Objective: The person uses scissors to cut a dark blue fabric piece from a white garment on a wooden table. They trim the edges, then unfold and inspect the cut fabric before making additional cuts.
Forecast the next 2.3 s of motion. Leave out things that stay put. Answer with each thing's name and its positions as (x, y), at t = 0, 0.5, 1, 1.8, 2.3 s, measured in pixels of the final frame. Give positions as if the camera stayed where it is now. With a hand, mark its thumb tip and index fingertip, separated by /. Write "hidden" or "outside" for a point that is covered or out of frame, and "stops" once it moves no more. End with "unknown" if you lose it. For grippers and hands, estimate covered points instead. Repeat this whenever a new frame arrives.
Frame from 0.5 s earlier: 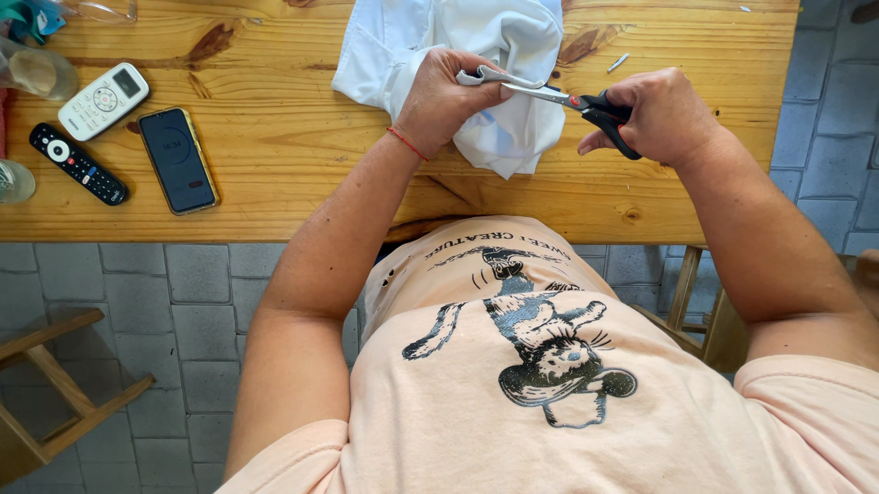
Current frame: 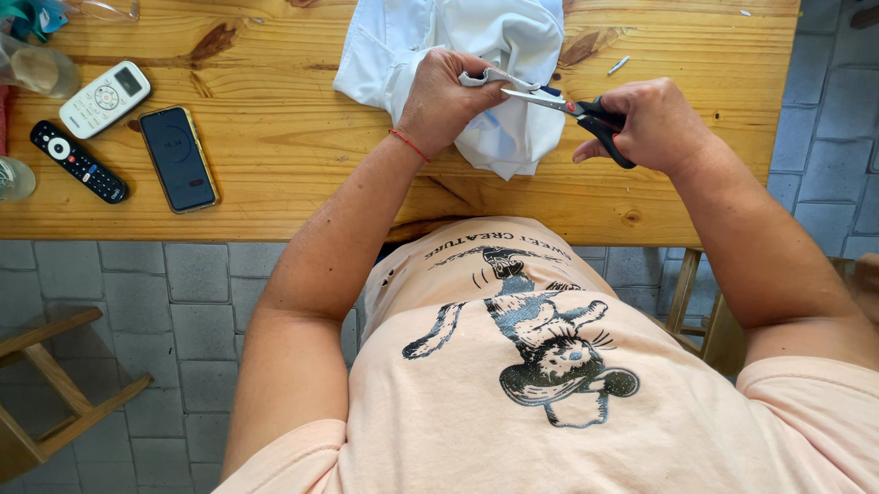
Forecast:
black-handled scissors: (574, 110) (560, 100) (575, 102) (562, 97) (571, 100)
right hand: (574, 157)/(627, 131) (557, 151)/(611, 120) (572, 149)/(627, 124) (560, 150)/(613, 116) (569, 146)/(622, 123)

